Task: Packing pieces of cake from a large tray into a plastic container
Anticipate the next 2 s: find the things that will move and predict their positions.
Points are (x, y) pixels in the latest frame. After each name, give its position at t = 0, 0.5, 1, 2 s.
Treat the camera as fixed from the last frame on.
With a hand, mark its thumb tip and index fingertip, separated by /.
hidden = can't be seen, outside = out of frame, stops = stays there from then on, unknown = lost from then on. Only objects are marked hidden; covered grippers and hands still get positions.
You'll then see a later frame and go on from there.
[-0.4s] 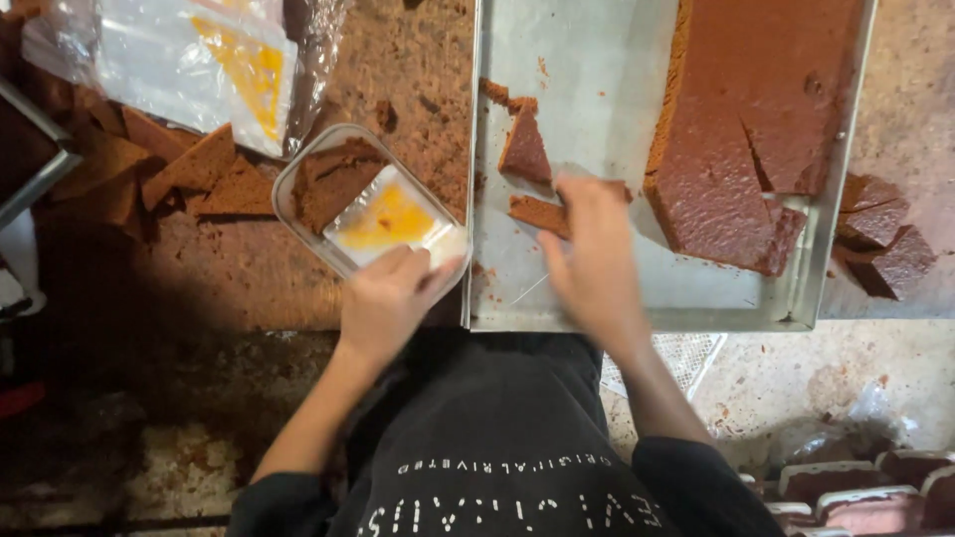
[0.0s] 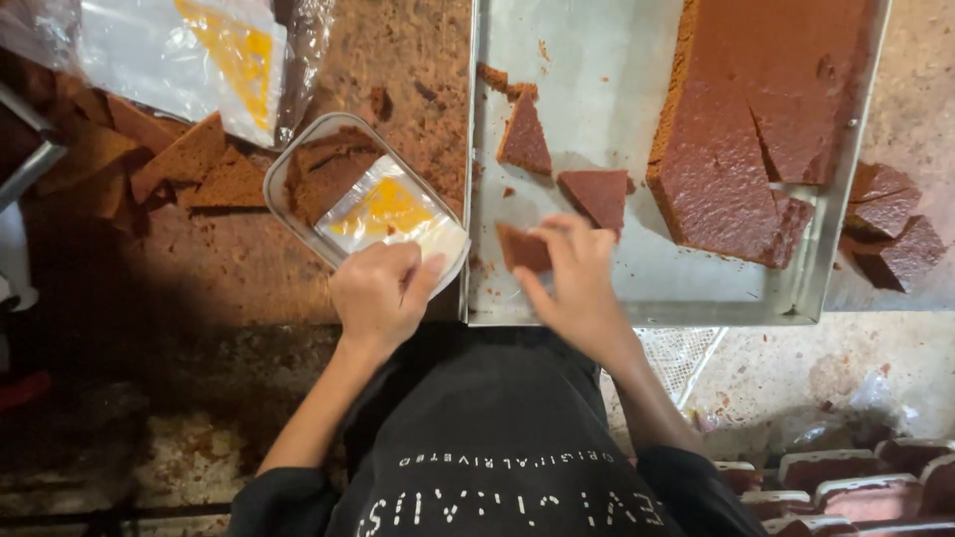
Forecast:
triangular brown cake slice: (525, 248) (548, 219) (481, 273) hidden
clear plastic bag with yellow triangle: (391, 216) (391, 216) (391, 216) (564, 62)
left hand: (449, 260)/(403, 283) (413, 281)/(419, 273) (412, 278)/(436, 252) (463, 290)/(467, 263)
right hand: (515, 274)/(529, 238) (569, 234)/(576, 196) (492, 308)/(516, 275) (616, 200)/(602, 117)

